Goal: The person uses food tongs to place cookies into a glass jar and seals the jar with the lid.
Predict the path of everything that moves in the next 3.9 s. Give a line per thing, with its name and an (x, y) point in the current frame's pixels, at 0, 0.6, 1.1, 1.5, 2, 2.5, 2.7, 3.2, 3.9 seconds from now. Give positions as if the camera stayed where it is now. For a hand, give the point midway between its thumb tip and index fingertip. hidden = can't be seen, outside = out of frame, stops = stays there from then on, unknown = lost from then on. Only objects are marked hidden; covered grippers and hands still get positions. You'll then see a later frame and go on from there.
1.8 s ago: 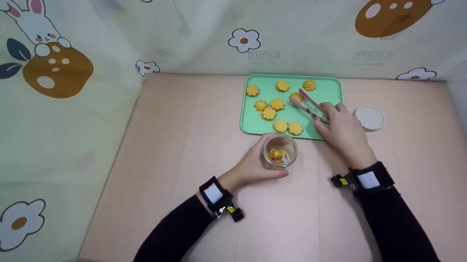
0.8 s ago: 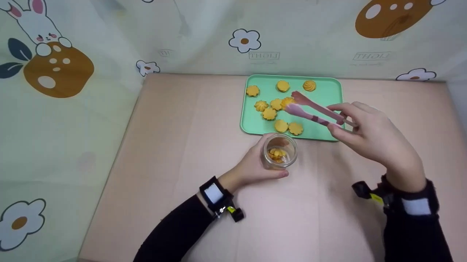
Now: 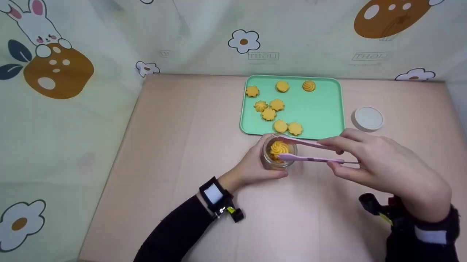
pink food tongs: (315, 152) (317, 151) (325, 144) (333, 114) (333, 92) (324, 89) (323, 89) (322, 90) (323, 98)
right hand: (322, 159) (322, 158) (334, 151) (344, 123) (340, 98) (330, 94) (328, 94) (327, 96) (331, 105)

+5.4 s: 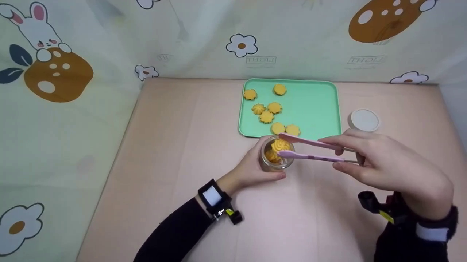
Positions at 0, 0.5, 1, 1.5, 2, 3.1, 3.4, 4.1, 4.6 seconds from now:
pink food tongs: (317, 151) (312, 155) (309, 156) (312, 150) (326, 129) (314, 131) (313, 134) (311, 133) (318, 133)
yellow swirl cookie: (281, 146) (277, 152) (274, 153) stops
right hand: (325, 159) (318, 162) (315, 162) (320, 159) (333, 139) (318, 137) (317, 139) (316, 139) (324, 140)

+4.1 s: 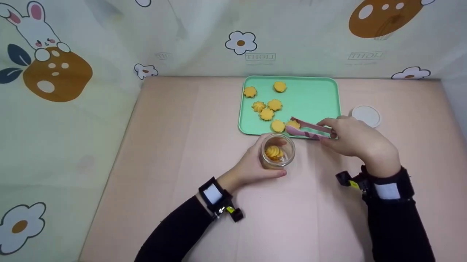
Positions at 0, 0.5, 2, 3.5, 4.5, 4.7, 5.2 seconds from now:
pink food tongs: (312, 130) (319, 130) (319, 138) (308, 151) (318, 112) (320, 102) (301, 83)
yellow flower-shaped cookie: (293, 125) (294, 129) (284, 131) (281, 156) stops
right hand: (317, 136) (325, 137) (332, 148) (313, 155) (325, 121) (324, 110) (305, 89)

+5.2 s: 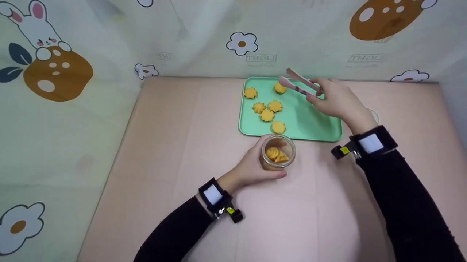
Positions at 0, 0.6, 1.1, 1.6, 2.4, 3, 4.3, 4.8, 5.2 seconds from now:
pink food tongs: (301, 84) (295, 89) (295, 94) (300, 99) (330, 126) (318, 146) (309, 153) (310, 154) (315, 129)
round yellow cookie: (280, 88) (280, 88) (275, 89) (278, 94) (296, 118) (283, 141) (274, 152) (272, 155) (272, 155)
right hand: (306, 91) (298, 95) (298, 101) (304, 105) (341, 137) (329, 154) (317, 159) (318, 159) (324, 138)

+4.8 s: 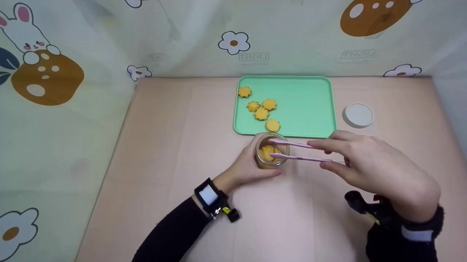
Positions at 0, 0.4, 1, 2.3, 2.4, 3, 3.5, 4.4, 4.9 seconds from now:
pink food tongs: (304, 151) (308, 127) (299, 122) (292, 128) (290, 127) (289, 126) (296, 119) (310, 132) (307, 148)
round yellow cookie: (273, 125) (273, 125) (273, 125) (267, 124) (267, 124) (270, 122) (277, 114) (278, 126) (275, 144)
right hand: (312, 156) (316, 135) (304, 128) (297, 133) (295, 132) (294, 131) (301, 125) (321, 139) (315, 153)

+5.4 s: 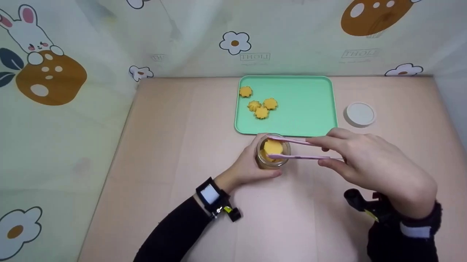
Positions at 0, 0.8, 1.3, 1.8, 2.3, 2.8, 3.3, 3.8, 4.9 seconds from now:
pink food tongs: (303, 150) (303, 148) (304, 135) (308, 118) (302, 108) (289, 98) (287, 102) (285, 107) (288, 108)
right hand: (310, 155) (310, 154) (312, 143) (315, 126) (308, 115) (294, 105) (293, 108) (290, 113) (294, 114)

